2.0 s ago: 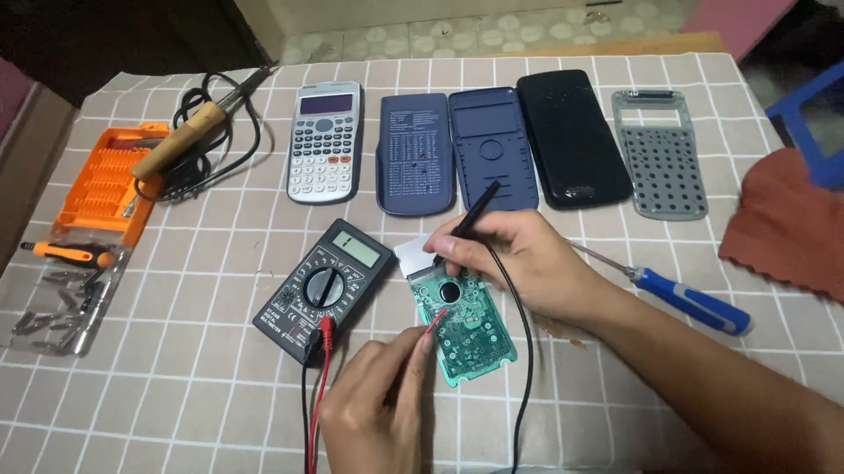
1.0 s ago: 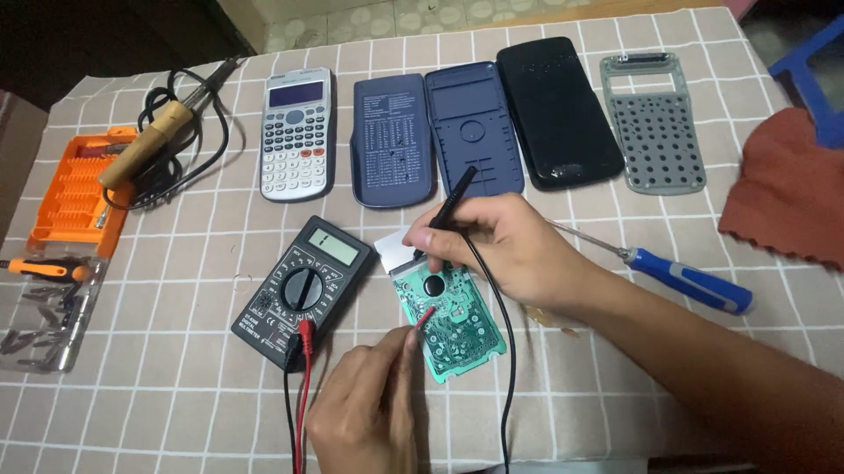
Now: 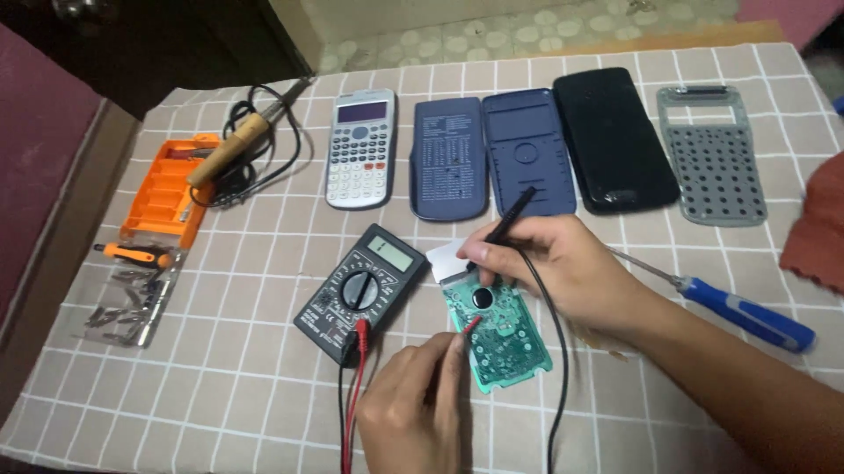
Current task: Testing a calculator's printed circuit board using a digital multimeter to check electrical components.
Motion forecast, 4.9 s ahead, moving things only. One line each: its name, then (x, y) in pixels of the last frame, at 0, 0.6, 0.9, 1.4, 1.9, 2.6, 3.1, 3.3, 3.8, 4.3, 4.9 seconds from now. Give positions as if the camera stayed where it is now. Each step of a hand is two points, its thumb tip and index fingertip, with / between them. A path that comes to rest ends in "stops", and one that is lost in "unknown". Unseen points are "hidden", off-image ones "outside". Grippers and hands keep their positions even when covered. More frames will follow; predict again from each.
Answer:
black multimeter probe: (502, 226) (500, 225) (501, 229) (508, 221) (536, 235) (532, 266) stops
right hand: (472, 251)/(462, 259) (471, 250)/(460, 259) (469, 252)/(461, 262) (480, 243)/(475, 257) (500, 269)/(488, 271) (502, 293)/(494, 292) (500, 295)/(492, 293) stops

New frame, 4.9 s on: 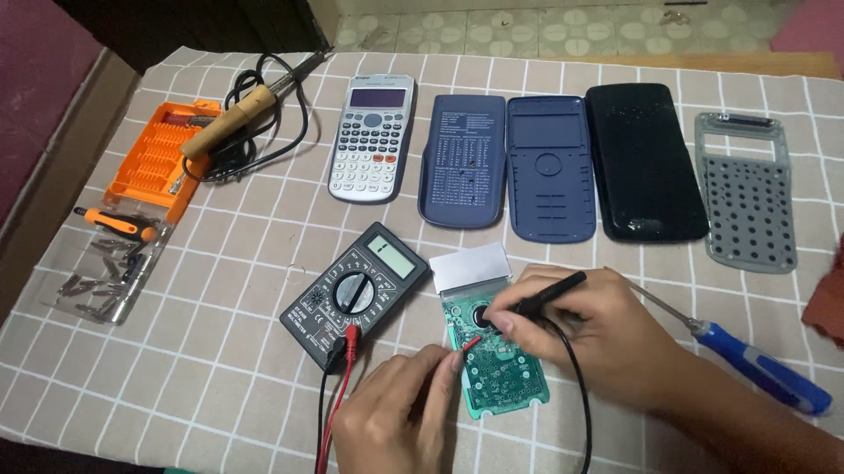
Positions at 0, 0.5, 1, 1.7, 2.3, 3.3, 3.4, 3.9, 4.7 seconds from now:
black multimeter probe: (538, 300) (533, 305) (533, 302) (549, 284) (545, 298) stops
right hand: (496, 324)/(489, 318) (493, 328)/(483, 318) (494, 329)/(483, 320) (508, 306)/(496, 307) (505, 325)/(496, 316) stops

